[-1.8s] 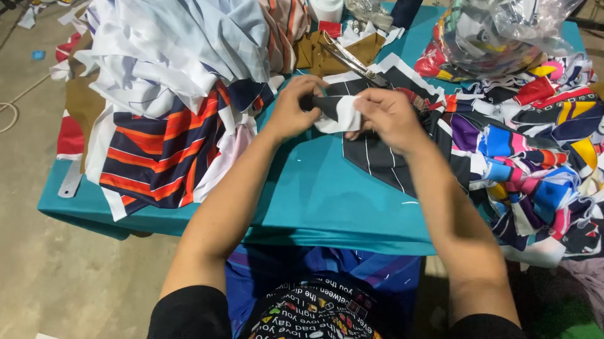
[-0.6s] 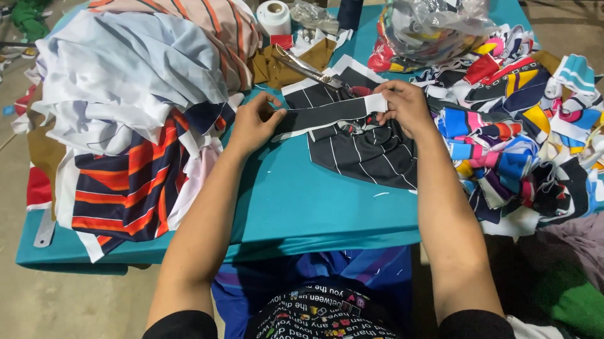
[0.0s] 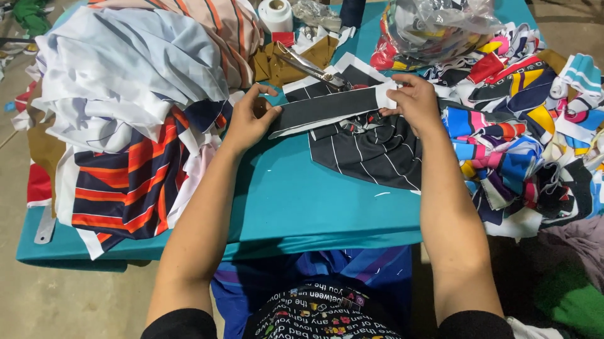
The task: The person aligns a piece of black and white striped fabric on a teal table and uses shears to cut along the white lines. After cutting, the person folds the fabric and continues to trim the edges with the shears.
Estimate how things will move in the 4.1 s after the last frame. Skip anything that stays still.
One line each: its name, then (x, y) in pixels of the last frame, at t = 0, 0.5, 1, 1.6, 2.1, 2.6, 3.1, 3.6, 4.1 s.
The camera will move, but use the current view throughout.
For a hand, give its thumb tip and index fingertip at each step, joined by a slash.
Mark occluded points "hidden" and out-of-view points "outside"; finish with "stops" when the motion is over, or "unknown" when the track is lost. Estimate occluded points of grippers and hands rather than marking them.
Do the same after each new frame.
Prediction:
black fabric strip with white ends: (330, 107) (335, 111) (338, 109) (341, 110) (340, 111) (342, 109) (338, 113) (297, 122) (301, 121)
left hand: (276, 108)/(276, 95) (283, 120)/(284, 101) (295, 122)/(292, 109) (289, 127)/(287, 123) (292, 118)/(289, 107) (289, 118)/(289, 107) (287, 118)/(287, 109) (284, 118)/(286, 110) (286, 121)/(287, 114)
right hand: (387, 89)/(392, 78) (393, 94)/(394, 87) (396, 87)/(401, 85) (394, 86)/(401, 84) (405, 89)/(401, 87) (405, 89)/(400, 88) (400, 86)/(400, 81) (308, 109)/(305, 107) (315, 122)/(318, 117)

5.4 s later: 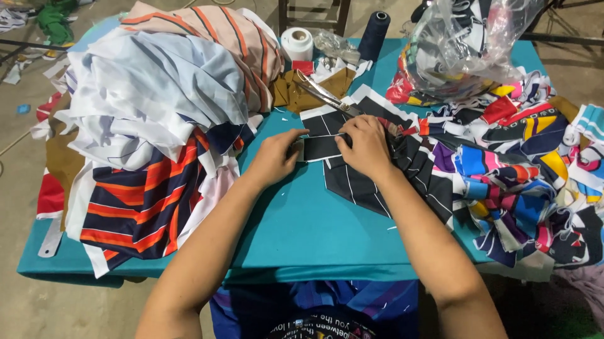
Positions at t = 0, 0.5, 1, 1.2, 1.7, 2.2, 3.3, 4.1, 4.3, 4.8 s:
black fabric strip with white ends: (321, 148) (319, 142) (318, 136) (318, 137) (319, 137) (320, 139) (299, 149) (309, 147) (315, 145) (310, 138)
left hand: (297, 147)/(309, 132) (292, 139)/(301, 125) (289, 141)/(297, 132) (289, 139)/(294, 132) (291, 136)/(295, 131) (294, 143)/(294, 127) (297, 150)/(299, 136) (294, 141)/(300, 137) (295, 141)/(303, 134) (285, 133)/(289, 129)
right hand: (339, 139)/(341, 132) (339, 140)/(340, 126) (338, 141)/(336, 130) (342, 136)/(340, 131) (343, 135)/(340, 133) (343, 137)/(341, 129) (305, 152)/(308, 156) (326, 137)/(321, 128) (334, 140)/(331, 129) (331, 138)/(332, 126)

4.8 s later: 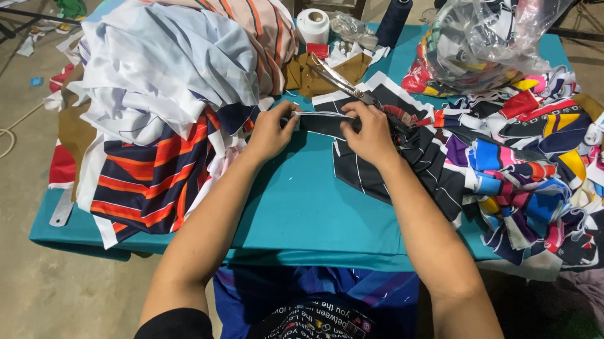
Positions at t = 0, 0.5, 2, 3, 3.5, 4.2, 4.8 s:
black fabric strip with white ends: (322, 123) (323, 120) (333, 118) (318, 131) (310, 133) (320, 130) (319, 131)
left hand: (297, 117)/(300, 114) (296, 116)/(299, 115) (300, 121)/(305, 119) (306, 126)/(312, 118) (307, 121)/(314, 118) (313, 136)/(320, 126) (311, 135)/(312, 129)
right hand: (343, 125)/(344, 113) (354, 116)/(350, 113) (363, 111)/(362, 105) (334, 125)/(331, 118) (322, 130)/(314, 124) (328, 138)/(332, 131) (329, 134)/(324, 126)

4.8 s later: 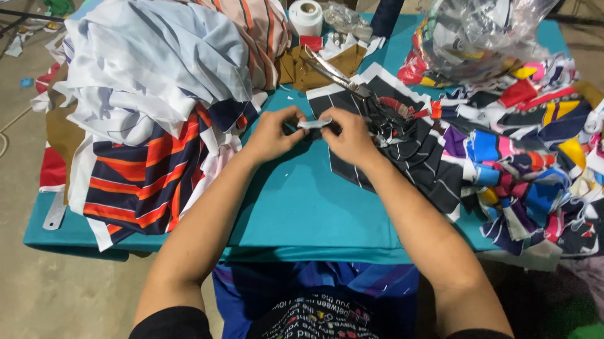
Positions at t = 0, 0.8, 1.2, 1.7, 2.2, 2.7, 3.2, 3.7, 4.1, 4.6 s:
black fabric strip with white ends: (313, 126) (310, 128) (308, 139) (310, 140) (310, 139) (313, 135) (311, 136) (309, 136) stops
right hand: (324, 129)/(319, 120) (328, 125)/(317, 127) (321, 142)/(313, 147) (320, 146)/(312, 144) (321, 144)/(315, 146) (315, 137)/(313, 130) (312, 140)/(311, 128) (312, 137)/(310, 130) (311, 139)/(308, 125) (317, 131)/(314, 126)

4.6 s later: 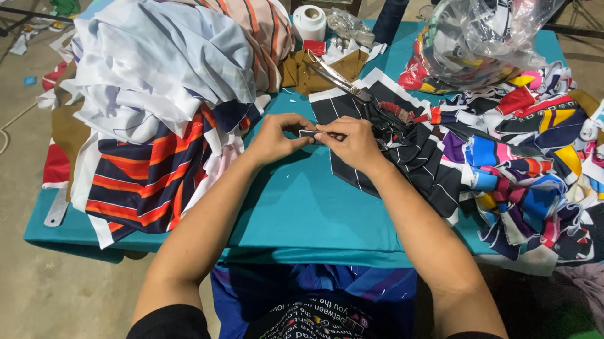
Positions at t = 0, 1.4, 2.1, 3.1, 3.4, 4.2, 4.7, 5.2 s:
black fabric strip with white ends: (311, 136) (306, 133) (315, 125) hidden hidden (507, 17) stops
black fabric panel with white pinstripes: (394, 155) (394, 155) (394, 155) (394, 155) (394, 155) (394, 155) (394, 155) (378, 156)
left hand: (312, 139)/(316, 129) (310, 129)/(312, 111) (311, 135)/(312, 129) (312, 125)/(315, 122) (306, 140)/(320, 129) (335, 165)/(335, 165) (338, 160)/(333, 162) (337, 160)/(333, 163)
right hand: (319, 134)/(317, 129) (313, 137)/(314, 137) (320, 133)/(320, 126) outside (429, 91)/(424, 86) (372, 116)/(380, 98) (376, 128)/(383, 103) (370, 140)/(381, 114)

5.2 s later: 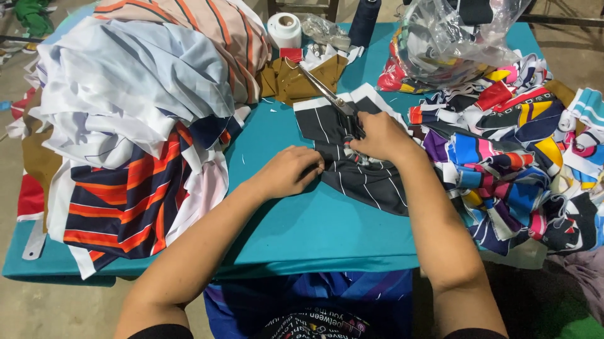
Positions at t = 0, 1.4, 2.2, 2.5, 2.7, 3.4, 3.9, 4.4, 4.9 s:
large metal tailor's shears: (343, 106) (379, 75) (379, 84) (354, 97) (368, 92) (381, 87) stops
black fabric panel with white pinstripes: (359, 165) (328, 139) (319, 135) (325, 156) (360, 187) stops
left hand: (321, 169)/(317, 172) (265, 129)/(269, 131) (329, 171)/(328, 174) (331, 184)/(326, 188) (329, 179)/(327, 176) (359, 168)/(362, 162) (360, 171)/(362, 168) (272, 90)/(267, 75) (378, 218)/(385, 211)
right hand: (353, 145)/(363, 119) (372, 122)/(380, 86) (366, 123)/(384, 102) (359, 135)/(369, 113) (361, 126)/(378, 107) (366, 125)/(386, 105) (367, 123)/(385, 102) (372, 122)/(386, 101) (376, 125)/(387, 101)

